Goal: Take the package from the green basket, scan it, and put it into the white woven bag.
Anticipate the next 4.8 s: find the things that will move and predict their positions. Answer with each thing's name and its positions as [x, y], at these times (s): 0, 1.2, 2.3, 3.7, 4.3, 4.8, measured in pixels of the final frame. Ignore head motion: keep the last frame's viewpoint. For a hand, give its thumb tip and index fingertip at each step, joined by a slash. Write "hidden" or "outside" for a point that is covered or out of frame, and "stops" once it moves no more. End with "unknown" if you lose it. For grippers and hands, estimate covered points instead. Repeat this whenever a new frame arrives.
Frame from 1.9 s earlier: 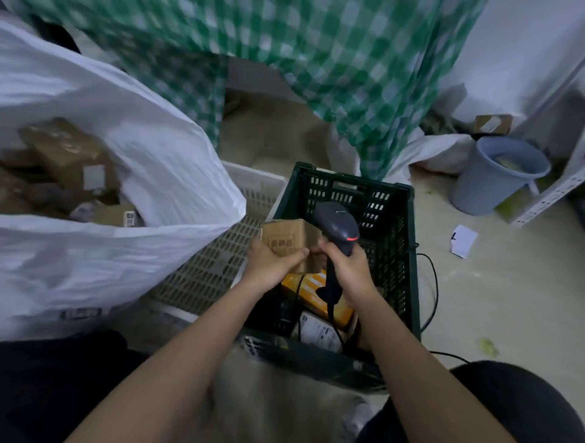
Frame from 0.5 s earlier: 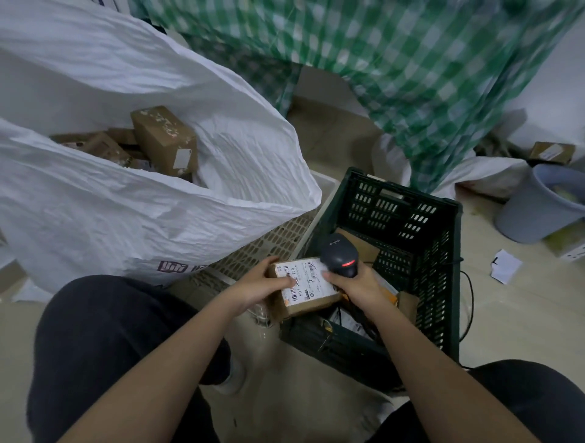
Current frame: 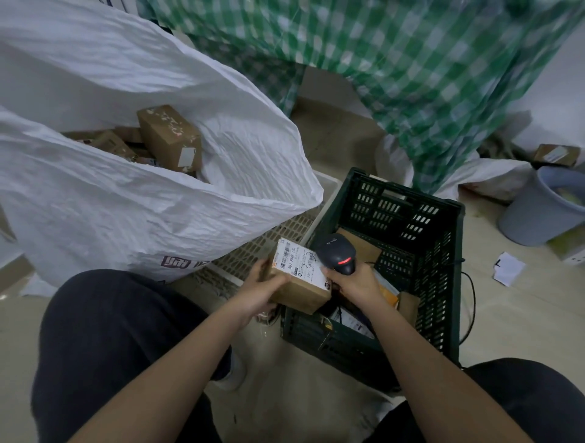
black handheld barcode scanner: [337, 257] [449, 187] [396, 112] [405, 263] [413, 258] [417, 260]
small cardboard box with scribbled label: [300, 276] [386, 160] [313, 93] hidden hidden hidden
flat tan envelope labeled 4032: hidden hidden hidden [394, 314] [399, 301] [393, 266]
left hand: [291, 275]/[272, 256] [391, 146]/[362, 139] [295, 81]/[283, 72] [364, 279]/[357, 271] [401, 325]/[388, 325] [379, 278]/[375, 278]
right hand: [322, 267]/[334, 259] [426, 193]/[433, 198] [367, 129]/[374, 142] [390, 270]/[395, 273] [401, 265]/[405, 275] [400, 261]/[407, 265]

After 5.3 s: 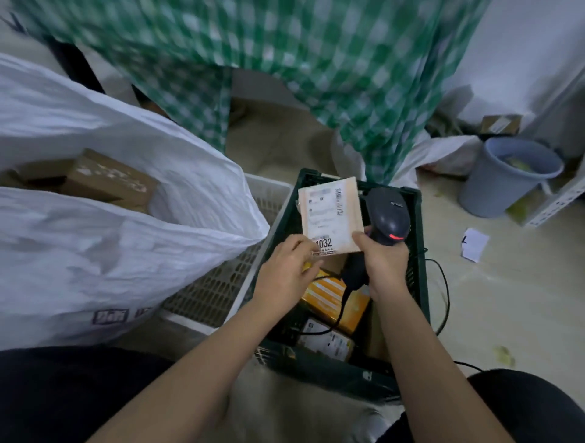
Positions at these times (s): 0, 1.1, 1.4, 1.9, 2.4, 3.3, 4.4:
black handheld barcode scanner: [386, 221] [208, 156] [202, 154] [171, 130] [318, 181] [356, 240] [359, 221]
flat tan envelope labeled 4032: [330, 217] [137, 145] [127, 140] outside hidden hidden hidden
long cardboard box with white label: [333, 264] [333, 264] [333, 264] [333, 264] [333, 264] [321, 251] [327, 227]
left hand: [319, 262]/[316, 248] [121, 137]/[119, 135] [109, 132]/[107, 132] outside [204, 147]/[205, 138] [323, 248]/[315, 238] [328, 233]/[319, 216]
right hand: [353, 237]/[361, 232] [194, 190]/[205, 206] [197, 192]/[199, 205] [152, 157]/[162, 159] [296, 199]/[300, 201] [345, 247]/[347, 249] [343, 229]/[345, 226]

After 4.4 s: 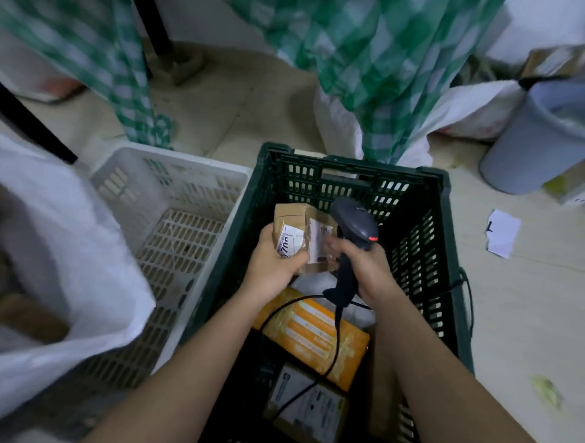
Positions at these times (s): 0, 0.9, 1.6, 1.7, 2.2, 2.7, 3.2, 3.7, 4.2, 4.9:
black handheld barcode scanner: [354, 228] hidden hidden hidden hidden hidden hidden [146, 238] [389, 311] [356, 314]

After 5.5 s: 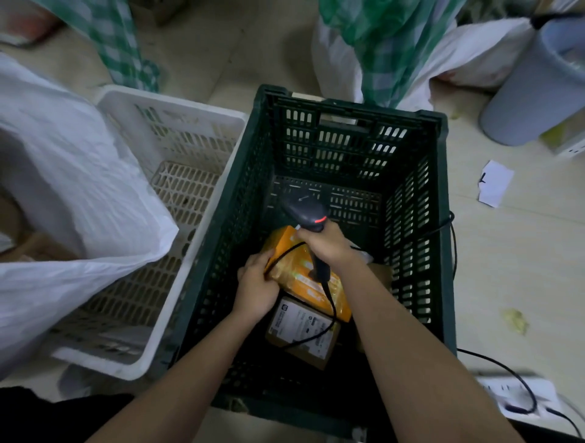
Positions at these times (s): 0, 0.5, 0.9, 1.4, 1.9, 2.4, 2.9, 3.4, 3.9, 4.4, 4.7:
black handheld barcode scanner: [307, 216] [345, 210] [353, 230] [353, 179] [341, 197] [352, 230] [349, 235] [366, 243] [378, 226] [338, 243] [356, 221]
orange and yellow carton: [304, 274] [304, 252] [309, 219] [301, 219] [300, 227] [300, 264] [302, 226] [315, 227] [308, 252] [295, 272] [307, 253]
left hand: [272, 279]/[274, 249] [282, 247]/[268, 219] [296, 229]/[283, 215] [285, 231]/[269, 209] [285, 245]/[270, 216] [293, 254]/[275, 232] [285, 257]/[271, 236] [318, 238]/[296, 212] [316, 255]/[294, 195] [321, 286]/[301, 223] [303, 295]/[286, 231]
right hand: [296, 233]/[300, 230] [321, 217]/[336, 218] [330, 239]/[340, 241] [329, 188]/[336, 190] [324, 205]/[331, 207] [328, 230]/[337, 233] [324, 258]/[333, 247] [336, 254]/[350, 248] [348, 245]/[358, 232] [311, 259]/[324, 248] [335, 228]/[349, 227]

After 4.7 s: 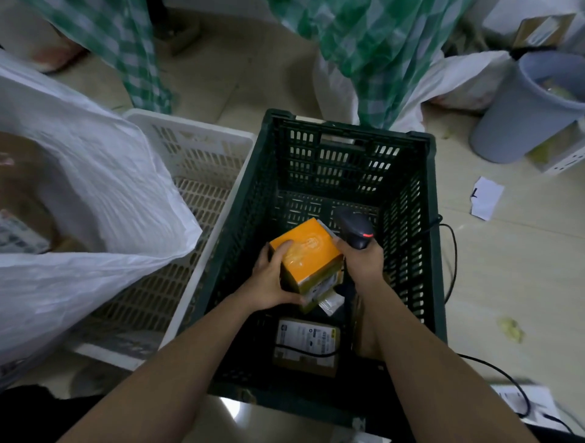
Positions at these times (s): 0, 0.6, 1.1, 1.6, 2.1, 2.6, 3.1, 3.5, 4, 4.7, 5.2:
black handheld barcode scanner: [355, 230] [379, 198] [484, 9] hidden hidden hidden hidden outside [129, 127] [357, 223] [356, 253]
orange and yellow carton: [310, 260] [312, 249] [244, 248] hidden hidden hidden hidden outside stops
left hand: [306, 299]/[290, 240] [313, 219]/[273, 191] [265, 203]/outside unknown
right hand: [335, 237]/[348, 236] [353, 207]/[368, 201] [376, 41]/[435, 33] unknown

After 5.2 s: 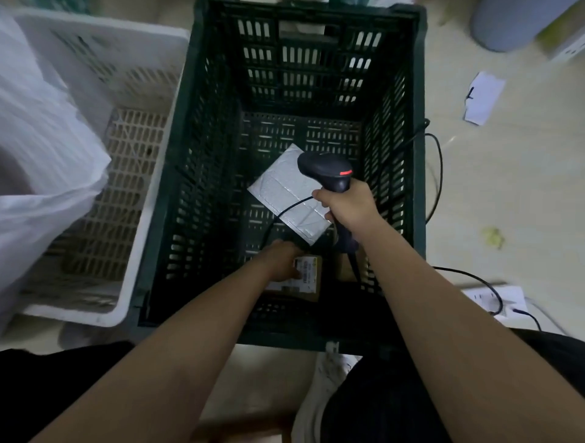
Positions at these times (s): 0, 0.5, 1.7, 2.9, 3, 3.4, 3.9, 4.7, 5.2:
black handheld barcode scanner: [329, 175] [325, 177] hidden hidden hidden hidden hidden [350, 149] [317, 139]

